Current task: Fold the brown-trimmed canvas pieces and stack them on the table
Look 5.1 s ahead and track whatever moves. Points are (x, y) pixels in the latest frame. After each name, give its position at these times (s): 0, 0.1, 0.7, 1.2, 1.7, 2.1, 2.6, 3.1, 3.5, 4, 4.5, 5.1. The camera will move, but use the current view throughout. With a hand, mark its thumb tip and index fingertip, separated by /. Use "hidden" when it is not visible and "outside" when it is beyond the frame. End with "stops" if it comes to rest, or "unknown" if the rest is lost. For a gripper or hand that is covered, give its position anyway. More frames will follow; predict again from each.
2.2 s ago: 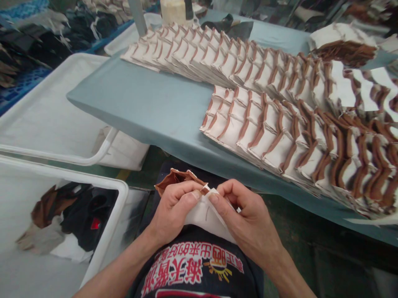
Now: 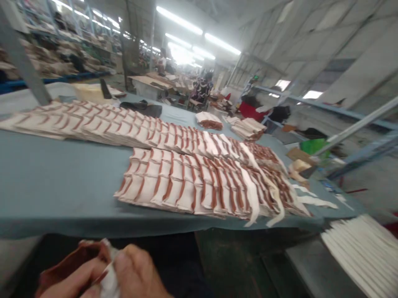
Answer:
brown-lined canvas pouch: (87, 269) (111, 294) outside outside outside outside outside outside outside outside outside outside
white fabric strip: (111, 280) outside outside outside outside outside outside outside outside outside outside outside
right hand: (125, 255)/(116, 273) (135, 246)/(127, 268) outside (99, 288)/(107, 296) (97, 295)/outside outside outside outside outside (134, 272)/(134, 280) (138, 249)/(151, 264) (137, 264)/(146, 271)

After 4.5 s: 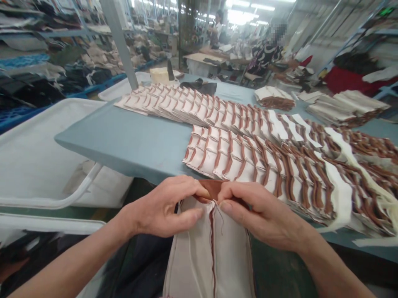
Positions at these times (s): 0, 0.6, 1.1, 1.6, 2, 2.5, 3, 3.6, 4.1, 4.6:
brown-lined canvas pouch: (210, 244) (208, 244) (204, 241) (199, 242) (195, 244) (191, 246) (196, 245) (201, 240) (211, 241) (210, 239)
white fabric strip: (182, 257) (185, 259) (185, 261) (183, 262) (177, 262) (168, 261) (171, 264) (179, 264) (185, 263) (180, 258)
left hand: (200, 207)/(205, 205) (197, 210)/(201, 221) (201, 210)/(197, 222) (197, 212)/(194, 225) (190, 209)/(192, 218) (189, 212)/(185, 223) (205, 224)/(187, 227) (198, 212)/(199, 223) (208, 209)/(211, 218) (205, 219)/(213, 222)
right hand: (218, 200)/(229, 216) (211, 212)/(218, 220) (208, 215)/(211, 217) (208, 212)/(215, 217) (202, 210)/(209, 214) (194, 211)/(208, 217) (197, 217)/(210, 222) (214, 212)/(211, 216) (219, 213)/(219, 218) (215, 216)/(221, 223)

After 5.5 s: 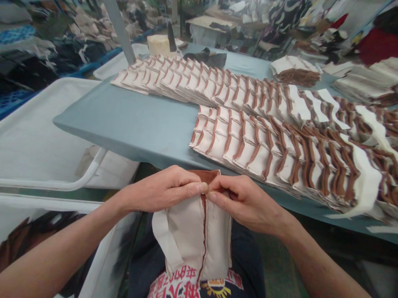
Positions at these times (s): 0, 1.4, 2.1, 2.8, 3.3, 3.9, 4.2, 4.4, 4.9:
brown-lined canvas pouch: (198, 228) (236, 222) (236, 230) (220, 221) (212, 223) (214, 221) (215, 220) (219, 219) (225, 234)
white fabric strip: (166, 238) (208, 211) (210, 226) hidden hidden hidden hidden hidden hidden
left hand: (209, 188)/(184, 200) (229, 185)/(228, 195) (229, 195)/(224, 200) (212, 197)/(211, 206) (209, 201)/(210, 206) (208, 204)/(216, 206) (224, 219)/(212, 219) (220, 217)/(205, 227) (202, 213)/(182, 235)
right hand: (209, 194)/(214, 206) (248, 191)/(250, 199) (239, 194)/(246, 201) (225, 200)/(227, 202) (219, 205)/(227, 208) (216, 204)/(224, 214) (224, 213)/(230, 228) (232, 223)/(230, 233) (246, 198)/(252, 203)

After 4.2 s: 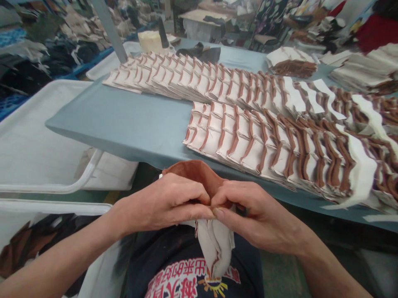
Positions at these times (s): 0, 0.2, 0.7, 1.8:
brown-lined canvas pouch: (204, 215) (208, 214) (213, 228) (229, 230)
left hand: (212, 214)/(202, 215) (209, 212)/(194, 223) (189, 209)/(169, 231) (222, 202)/(218, 204)
right hand: (213, 208)/(219, 222) (221, 217)/(218, 228) (235, 192)/(242, 197) (230, 195)/(243, 203)

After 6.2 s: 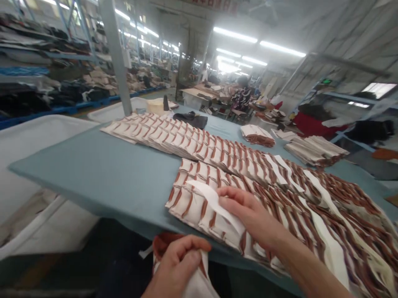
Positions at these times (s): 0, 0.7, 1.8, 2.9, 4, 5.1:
brown-lined canvas pouch: (183, 269) outside outside outside outside outside
white fabric strip: (213, 200) outside outside outside outside outside
left hand: (203, 253)/(206, 253) outside outside outside outside outside
right hand: (214, 201)/(211, 202) outside outside outside outside outside

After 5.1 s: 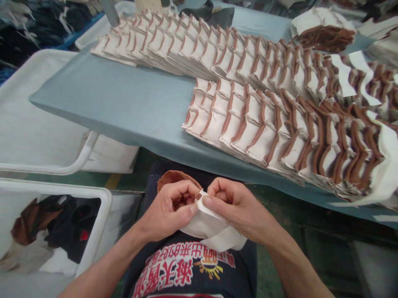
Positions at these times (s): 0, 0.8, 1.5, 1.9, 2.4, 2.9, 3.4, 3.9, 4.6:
brown-lined canvas pouch: (199, 211) (191, 212) (177, 220) (172, 220) (178, 218) (176, 217) (176, 213) (167, 209) (181, 214)
white fabric strip: (221, 236) (215, 233) (192, 249) (186, 263) (186, 255) (193, 244) (197, 241) (205, 212) (201, 202)
left hand: (202, 206)/(199, 207) (193, 203)/(191, 210) (178, 202)/(184, 206) (173, 216)/(185, 224) (176, 209)/(182, 210) (182, 208)/(180, 214) (187, 223)/(179, 217) (189, 207)/(181, 217) (191, 203)/(190, 221)
right hand: (197, 197)/(210, 204) (196, 196)/(209, 208) (210, 182)/(209, 179) (170, 218)/(191, 210) (187, 203)/(203, 214) (182, 213)/(202, 212) (188, 213)/(199, 213) (200, 204)/(195, 210) (206, 203)/(203, 208)

